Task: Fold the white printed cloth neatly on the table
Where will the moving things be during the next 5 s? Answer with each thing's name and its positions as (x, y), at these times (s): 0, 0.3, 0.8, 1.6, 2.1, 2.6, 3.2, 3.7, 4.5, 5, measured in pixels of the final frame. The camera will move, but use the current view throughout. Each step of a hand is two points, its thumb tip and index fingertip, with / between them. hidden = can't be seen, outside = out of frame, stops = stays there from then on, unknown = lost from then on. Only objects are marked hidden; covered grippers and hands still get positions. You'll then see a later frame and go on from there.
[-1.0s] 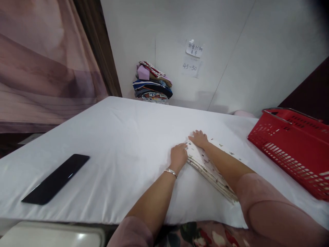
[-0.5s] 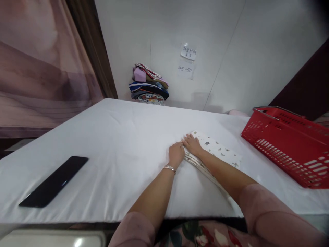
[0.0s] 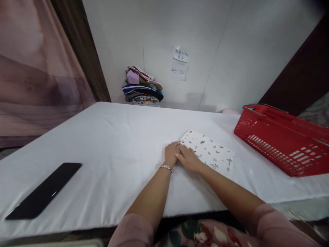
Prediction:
left hand: (177, 147)/(182, 144) (176, 146)/(181, 143) (176, 146)/(181, 142) (193, 158)/(194, 155) (195, 159)/(196, 158) (198, 162)/(200, 162) (198, 162)/(200, 163) (197, 159)/(199, 162) (200, 165)/(200, 162) (199, 164)/(199, 164)
right hand: (177, 153)/(176, 146) (182, 186)/(180, 168) (215, 186)/(214, 170) (213, 173)/(208, 168) (212, 168)/(209, 169) (215, 169)/(208, 169) (210, 170)/(206, 168) (211, 169)/(208, 170) (209, 169)/(205, 168) (209, 169)/(205, 169)

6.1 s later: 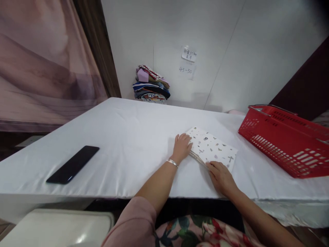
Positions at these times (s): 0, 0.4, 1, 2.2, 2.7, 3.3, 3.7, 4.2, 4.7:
left hand: (191, 144)/(191, 139) (193, 147)/(192, 143) (181, 140)/(182, 136) (192, 141)/(190, 136) (192, 141)/(190, 136) (195, 154)/(190, 145) (199, 150)/(193, 141) unknown
right hand: (211, 171)/(205, 165) (206, 165)/(203, 156) (199, 170)/(199, 157) (214, 153)/(214, 146) (223, 160)/(225, 153) (219, 149)/(217, 140) (205, 156)/(203, 149) (209, 153)/(208, 146) (217, 151)/(216, 145)

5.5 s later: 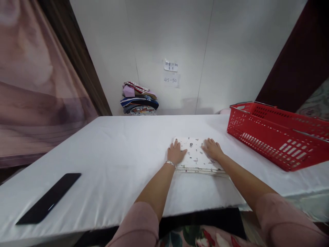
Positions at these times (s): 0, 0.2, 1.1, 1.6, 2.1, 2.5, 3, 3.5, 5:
white printed cloth: (196, 154) (196, 154) (197, 155) (197, 155) (197, 154) (203, 155) stops
left hand: (186, 150)/(181, 144) (187, 150)/(181, 144) (186, 144)/(180, 139) (181, 144)/(176, 139) (176, 152)/(171, 149) (185, 161)/(181, 157) (181, 159)/(182, 158) (176, 145)/(178, 139) (183, 159)/(179, 150)
right hand: (203, 147)/(204, 141) (203, 148)/(205, 143) (206, 147)/(207, 142) (212, 148)/(214, 143) (221, 159)/(223, 154) (227, 155)/(227, 149) (194, 175)/(190, 164) (190, 181)/(184, 170) (224, 158)/(224, 152)

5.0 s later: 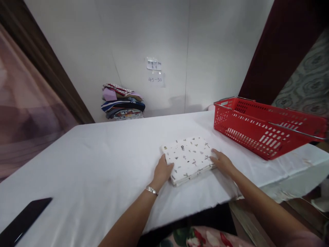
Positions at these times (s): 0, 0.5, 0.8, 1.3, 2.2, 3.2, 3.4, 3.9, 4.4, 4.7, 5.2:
white printed cloth: (190, 158) (186, 165) (186, 164) (192, 167) (186, 168) (184, 167) stops
left hand: (171, 164)/(166, 154) (155, 158)/(152, 153) (164, 183)/(163, 180) (166, 162)/(170, 162) (166, 165)/(157, 163) (171, 181)/(162, 172) (171, 186)/(163, 176) (165, 158)/(162, 160) (162, 153)/(160, 156) (162, 152)/(159, 155) (160, 150)/(157, 150)
right hand: (211, 157)/(211, 150) (210, 161)/(207, 157) (196, 149)/(196, 144) (207, 163)/(208, 162) unknown

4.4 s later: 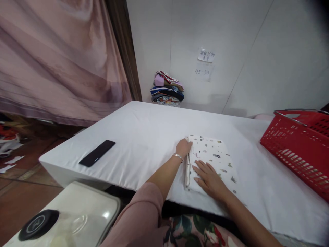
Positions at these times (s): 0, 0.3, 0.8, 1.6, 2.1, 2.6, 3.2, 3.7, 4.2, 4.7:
left hand: (192, 143)/(188, 145) (191, 142)/(188, 143) (190, 140)/(187, 139) (198, 142)/(195, 136) (200, 151)/(197, 144) (198, 150)/(197, 144) (193, 154)/(188, 146) (198, 158)/(193, 148) (195, 156)/(193, 149) (189, 152)/(196, 149)
right hand: (196, 179)/(192, 167) (196, 179)/(192, 167) (196, 179)/(192, 166) (186, 192)/(185, 172) (190, 198)/(186, 177) (226, 168)/(226, 159) (228, 173)/(230, 161) (234, 163)/(232, 154) (196, 186)/(195, 171) (198, 189)/(195, 174)

